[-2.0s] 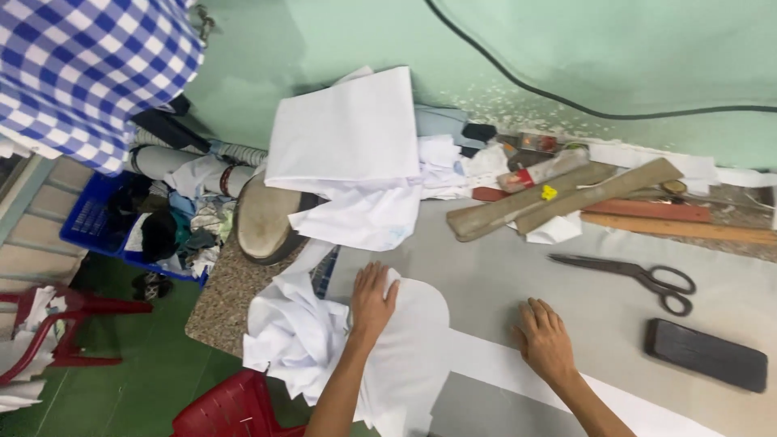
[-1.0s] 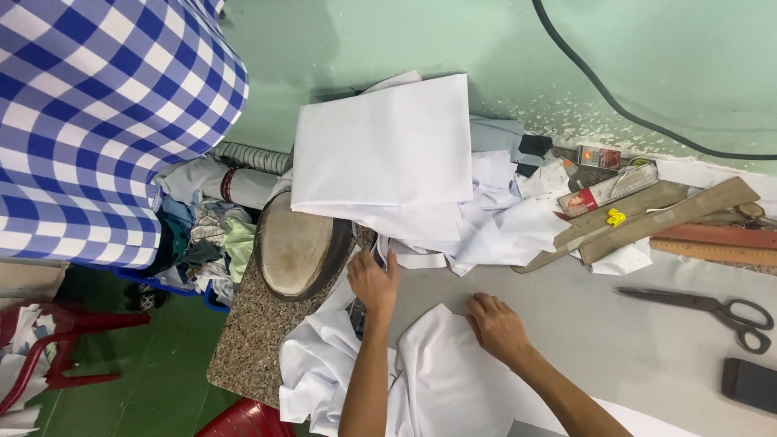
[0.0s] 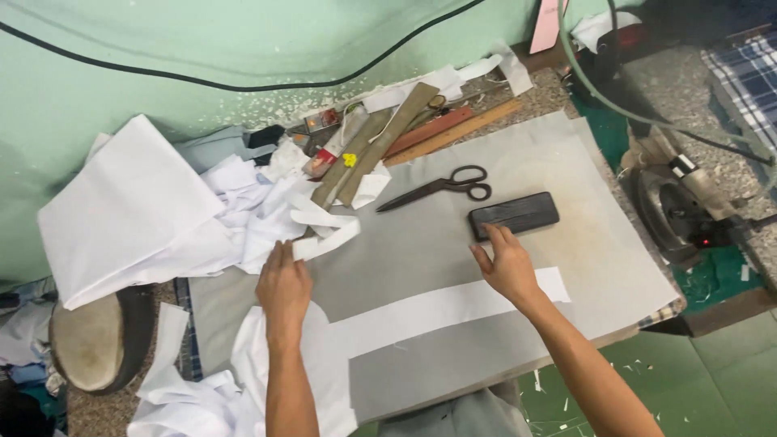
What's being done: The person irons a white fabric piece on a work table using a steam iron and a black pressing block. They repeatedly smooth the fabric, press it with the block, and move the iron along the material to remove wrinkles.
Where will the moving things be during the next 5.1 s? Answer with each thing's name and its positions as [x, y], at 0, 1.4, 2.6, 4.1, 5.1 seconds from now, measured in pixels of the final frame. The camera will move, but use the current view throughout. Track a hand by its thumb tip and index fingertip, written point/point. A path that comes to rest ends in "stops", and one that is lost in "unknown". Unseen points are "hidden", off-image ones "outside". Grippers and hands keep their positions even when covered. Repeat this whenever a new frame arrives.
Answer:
narrow white interfacing strip: hidden [473, 309] [452, 307] [446, 309] [446, 309]
bundle of white fabric strips: [323, 231] [314, 216] stops
left hand: [296, 262]/[289, 243] [484, 321]/[479, 327] [370, 332]/[363, 331] [422, 349]/[396, 326] [451, 343]/[428, 320]
right hand: [472, 245]/[481, 224] [480, 321]/[474, 310] [543, 287]/[549, 280] [520, 321]/[518, 296] [698, 255]/[709, 240]

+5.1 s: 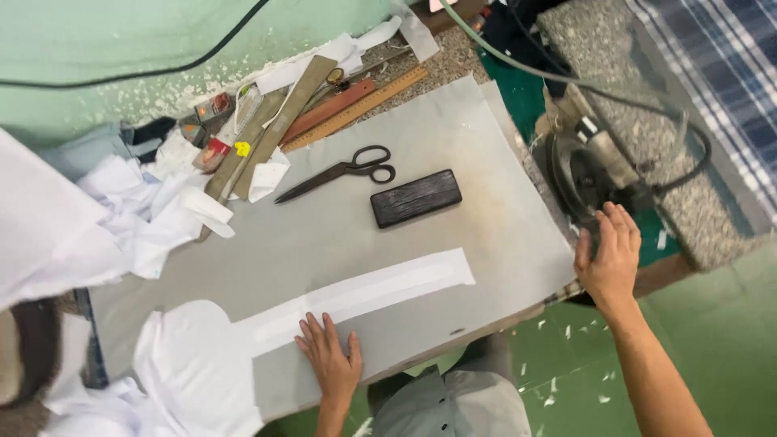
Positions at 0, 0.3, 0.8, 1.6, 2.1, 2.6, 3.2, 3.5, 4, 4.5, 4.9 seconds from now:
steam iron: [595, 174] [589, 177] [595, 175] [482, 249] [446, 264] stops
narrow white interfacing strip: [362, 295] [362, 295] [362, 295] [362, 295] [362, 295] [362, 295] [361, 302] [416, 313] [352, 306] [329, 302] [324, 303]
left hand: [352, 334]/[324, 314] [444, 307]/[416, 282] [475, 293]/[441, 268] [379, 324]/[348, 308] [372, 317]/[341, 298] [329, 314]/[301, 312] [365, 329]/[357, 314] [439, 337]/[437, 334] [332, 321]/[338, 324] [254, 327]/[258, 315] [324, 329]/[304, 319]
right hand: [585, 231]/[596, 215] [598, 156]/[616, 142] [589, 148]/[598, 147] [473, 263]/[459, 235] [435, 288]/[425, 260] [436, 288]/[428, 259] [435, 287]/[427, 258] [436, 287]/[428, 258] stops

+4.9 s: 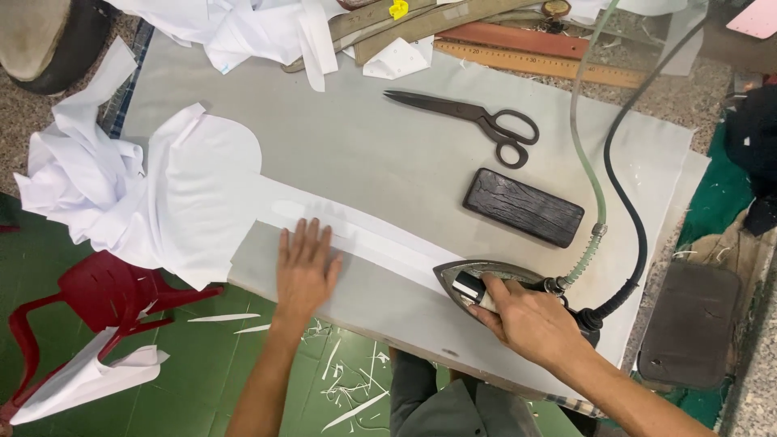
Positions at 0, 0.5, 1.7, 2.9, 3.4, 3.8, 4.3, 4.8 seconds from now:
steam iron: [499, 300] [497, 299] [480, 279] [480, 287] [480, 284] [469, 285] [495, 303] [509, 309]
black pressing block: [523, 208] [523, 208] [532, 209] [315, 88] [304, 86] stops
left hand: [336, 251]/[326, 226] [360, 263]/[352, 230] [482, 221]/[515, 209] [290, 117]/[305, 94] [323, 307]/[339, 322] unknown
right hand: [474, 310]/[488, 279] [473, 310]/[486, 277] [439, 291]/[458, 271] [441, 293]/[460, 278] [434, 288]/[464, 278] [436, 295]/[448, 269] [457, 299]/[478, 283] [478, 310]/[498, 290]

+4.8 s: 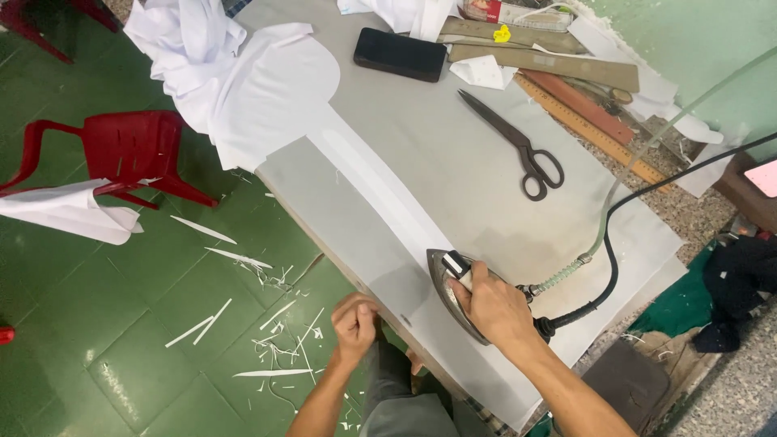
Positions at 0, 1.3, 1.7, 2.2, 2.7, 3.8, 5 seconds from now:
steam iron: [477, 295] [465, 263] [462, 262] [477, 289] [478, 289] [441, 232] [443, 246]
left hand: [364, 302]/[377, 315] [301, 176]/[298, 188] [394, 223]/[409, 185] [401, 260]/[415, 224] [261, 130]/[230, 106] [257, 119]/[245, 106] [345, 175]/[351, 145]
right hand: [452, 282]/[475, 278] [485, 322]/[466, 279] [437, 273]/[452, 246] [465, 300]/[475, 277] [460, 293]/[477, 275] [432, 258]/[448, 231] [416, 253]/[441, 235]

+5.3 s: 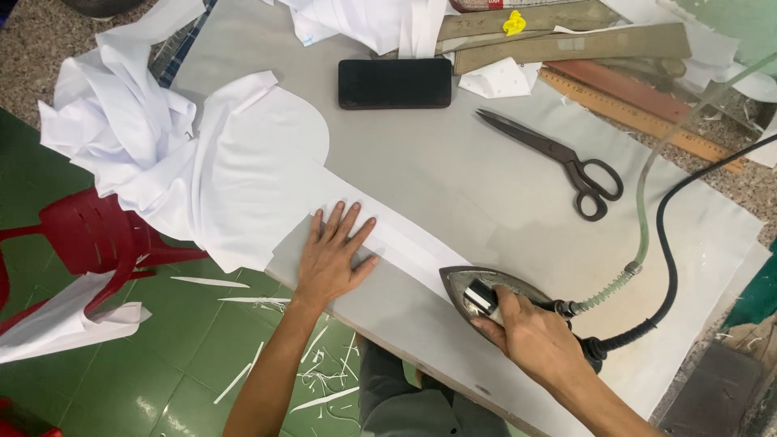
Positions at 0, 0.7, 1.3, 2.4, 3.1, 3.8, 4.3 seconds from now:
steam iron: [505, 310] [467, 283] [471, 284] [474, 305] [474, 301] [475, 300] [478, 292]
black pressing block: [395, 84] [395, 84] [385, 116] [549, 359] [544, 347] stops
left hand: [378, 256]/[374, 219] [382, 189]/[372, 148] [394, 142]/[378, 101] [529, 354]/[577, 362] [511, 424]/[500, 418] [386, 265]/[371, 229] [377, 247]/[369, 212]
right hand: [477, 322]/[500, 293] [435, 287]/[460, 271] [441, 293]/[450, 264] [431, 288]/[456, 277] [435, 291]/[461, 282] [439, 302]/[454, 270] [444, 304]/[458, 272]

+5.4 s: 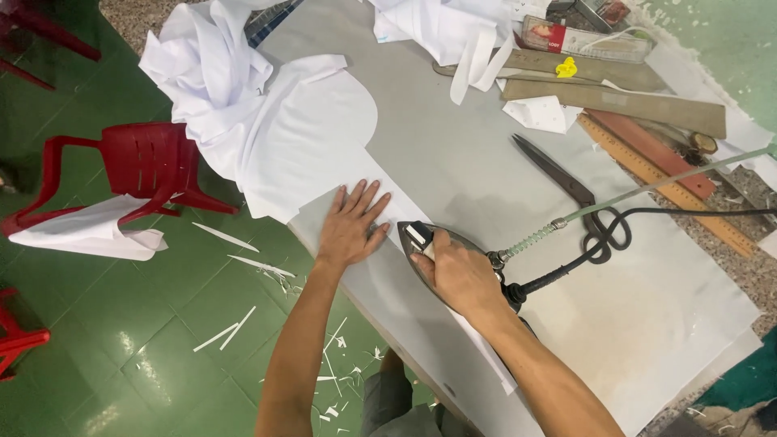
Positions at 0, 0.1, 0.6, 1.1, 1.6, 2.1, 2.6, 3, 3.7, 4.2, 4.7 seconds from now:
steam iron: [449, 262] [448, 262] [446, 262] [425, 232] [395, 201] [396, 207] [400, 220] [393, 201] [403, 196] [377, 185] [384, 192]
black pressing block: [522, 340] [522, 340] [522, 340] [522, 340] [522, 340] [513, 351] [485, 317] [473, 324] [284, 136] [336, 96] [336, 99]
left hand: [389, 226]/[392, 195] [384, 221]/[385, 191] [372, 212]/[373, 180] [372, 212]/[372, 180] [358, 204]/[351, 174] [530, 395]/[544, 383] [485, 338]/[515, 330] [477, 338]/[469, 334] [275, 156]/[288, 117] [346, 108]/[346, 68] [343, 109]/[347, 80]
right hand: [418, 261]/[440, 247] [415, 259]/[437, 246] [413, 256]/[439, 241] [397, 232]/[425, 215] [372, 198]/[399, 191] [376, 192]/[397, 186] [370, 204]/[399, 198] [364, 185]/[390, 185] [356, 190]/[382, 180] [364, 157]/[394, 160] [375, 165]/[392, 170]

